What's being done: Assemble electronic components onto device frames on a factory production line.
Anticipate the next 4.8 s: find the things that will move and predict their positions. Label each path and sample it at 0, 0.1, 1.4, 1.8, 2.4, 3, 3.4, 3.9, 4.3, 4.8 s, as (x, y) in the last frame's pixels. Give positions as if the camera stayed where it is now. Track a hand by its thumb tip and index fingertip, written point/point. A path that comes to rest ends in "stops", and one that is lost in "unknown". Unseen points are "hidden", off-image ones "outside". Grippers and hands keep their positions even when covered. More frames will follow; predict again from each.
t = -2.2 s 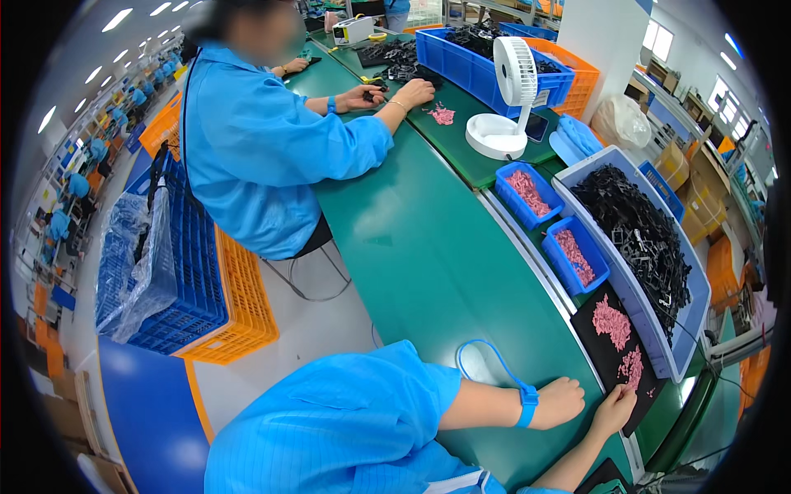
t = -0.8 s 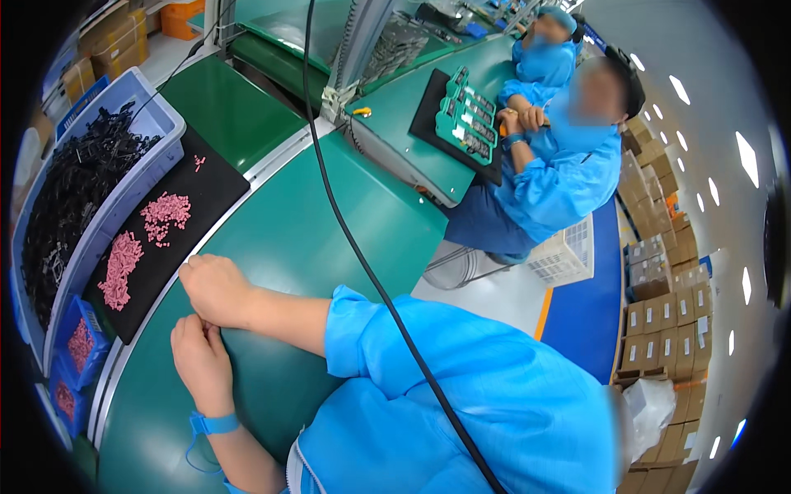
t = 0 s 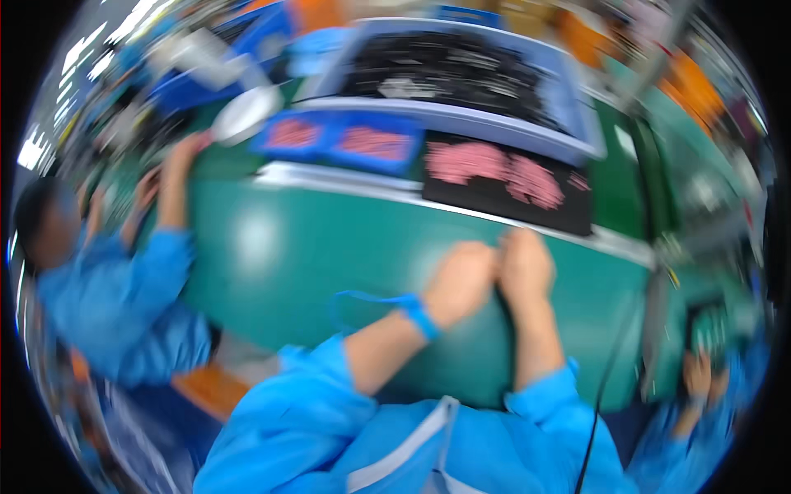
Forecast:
left hand: (486, 270)/(485, 268) (491, 256)/(486, 255) (487, 236)/(481, 238) (506, 220)/(498, 223) (520, 215)/(512, 214) (474, 234)/(468, 234) (460, 231)/(456, 237) stops
right hand: (502, 246)/(505, 241) (505, 237)/(507, 236) (501, 231)/(499, 236) (510, 214)/(506, 213) (528, 222)/(523, 219) (482, 233)/(476, 236) (470, 233)/(469, 237) stops

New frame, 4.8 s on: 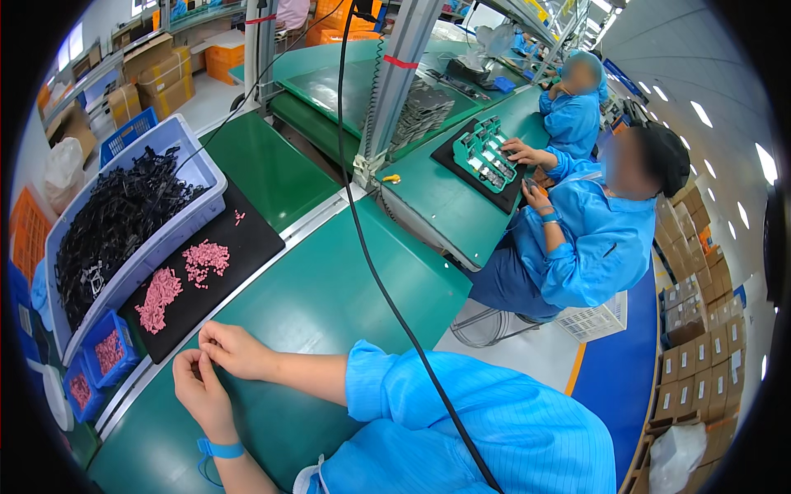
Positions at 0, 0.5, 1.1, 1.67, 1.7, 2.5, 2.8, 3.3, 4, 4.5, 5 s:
left hand: (201, 354)/(203, 359) (202, 353)/(203, 354) (204, 352)/(204, 352) (206, 352)/(207, 354) (205, 352)/(206, 353) (204, 351)/(205, 353) (206, 351)/(205, 352) (207, 352)/(207, 354) (224, 347)/(217, 339) (212, 343)/(209, 345) (229, 466)/(226, 464)
right hand: (205, 346)/(208, 346) (206, 341)/(209, 340) (206, 338)/(209, 336) (207, 337)/(210, 336) (206, 338)/(210, 336) (204, 338)/(208, 336) (205, 337)/(209, 335) (205, 338)/(209, 337) (222, 333)/(219, 329) (217, 319)/(225, 325) (210, 330)/(212, 328)

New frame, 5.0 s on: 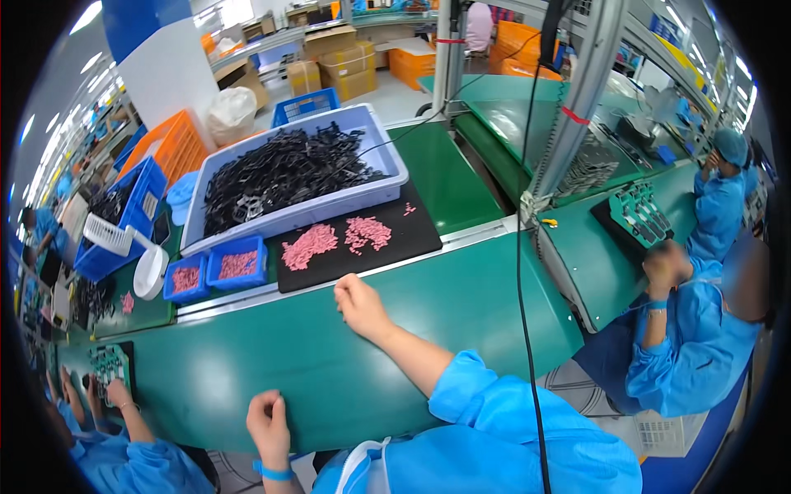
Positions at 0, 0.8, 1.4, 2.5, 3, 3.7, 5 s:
black tray with four green device frames: (111, 373) (111, 373) (111, 373) (190, 364) (216, 365) (296, 386) (315, 376)
left hand: (278, 401)/(277, 398) (294, 416)/(295, 419) (301, 418)/(299, 419) (141, 359)/(141, 361) (163, 367)/(163, 368) (310, 465)/(314, 463) (229, 389)/(226, 384)
right hand: (337, 292)/(339, 291) (330, 295)/(333, 294) (339, 292)/(341, 293) (359, 281)/(361, 287) (352, 281)/(355, 286) (349, 268)/(348, 269) (334, 297)/(323, 292)

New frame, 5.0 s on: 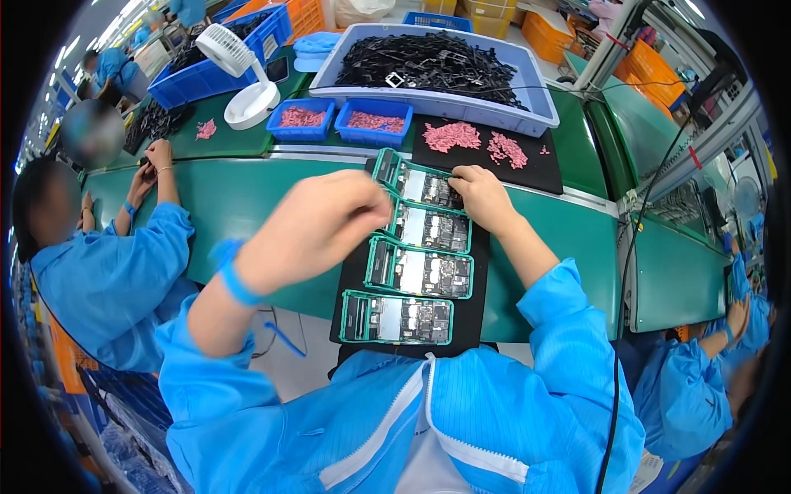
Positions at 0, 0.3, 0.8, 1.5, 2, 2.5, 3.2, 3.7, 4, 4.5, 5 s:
left hand: (379, 221)/(379, 216) (443, 213)/(440, 211) (440, 216)/(434, 214) (390, 237)/(389, 225) (468, 153)/(466, 151) (487, 161)/(490, 158) (477, 174)/(475, 173) (438, 252)/(435, 249) (443, 256)/(440, 254) (439, 258)/(434, 257) (438, 267)/(440, 263)
right hand: (463, 191)/(453, 182) (468, 195)/(454, 182) (464, 195)/(453, 182) (487, 163)/(494, 164) (478, 200)/(482, 200) (471, 211)/(476, 208) (476, 209)/(476, 207) (478, 205)/(480, 204) (478, 205)/(479, 204) (481, 205)/(477, 204) (475, 214)/(477, 213)

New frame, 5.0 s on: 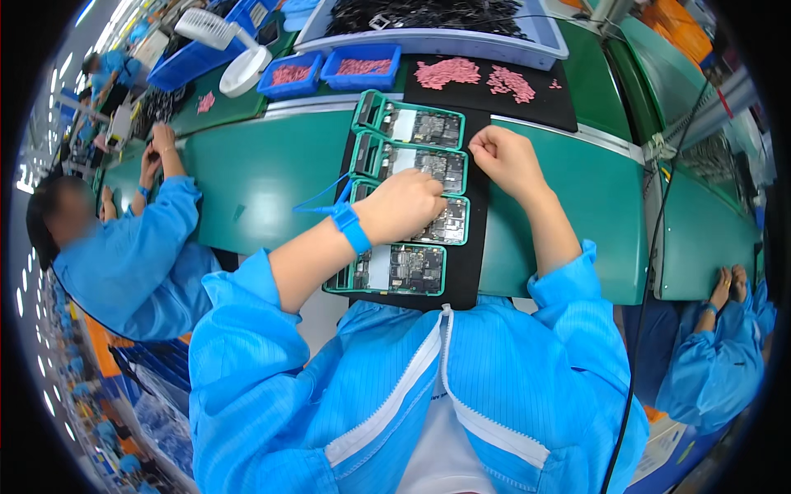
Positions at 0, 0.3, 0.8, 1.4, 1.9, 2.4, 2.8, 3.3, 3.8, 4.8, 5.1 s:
left hand: (435, 211)/(438, 206) (435, 207)/(439, 205) (438, 205)/(447, 205) (440, 144)/(440, 142) (446, 94)/(444, 89) (443, 88)/(438, 85) (441, 100)/(436, 97) (438, 133)/(436, 130) (431, 135)/(429, 137) (416, 142)/(435, 142) (425, 144)/(434, 141)
right hand: (476, 152)/(479, 151) (440, 247)/(442, 245) (438, 263)/(439, 257) (444, 273)/(435, 257) (477, 137)/(478, 135) (456, 99)/(461, 94) (478, 103)/(481, 100) (488, 131)/(493, 132) (489, 159)/(491, 156) (490, 158)/(491, 157) (462, 178)/(463, 176)

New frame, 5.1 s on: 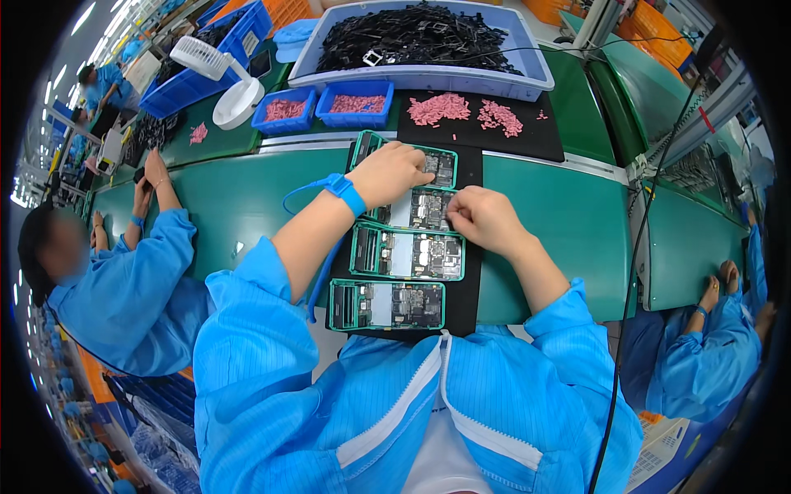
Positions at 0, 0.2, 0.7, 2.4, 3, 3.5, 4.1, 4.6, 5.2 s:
black tray with four green device frames: (405, 235) (405, 235) (405, 235) (470, 237) (573, 263) stops
left hand: (419, 183)/(427, 179) (424, 184)/(429, 178) (431, 184)/(422, 179) (295, 158)/(297, 155) (254, 161)/(256, 158) (262, 158)/(262, 157) (355, 137)/(349, 134) (388, 121)/(387, 121) (353, 181)/(350, 182)
right hand: (456, 215)/(457, 213) (447, 222)/(449, 220) (448, 217)/(452, 215) (569, 247)/(578, 241) (623, 334)/(626, 336) (490, 209)/(504, 203) (399, 124)/(399, 120) (419, 126)/(422, 124) (419, 126)/(425, 128)

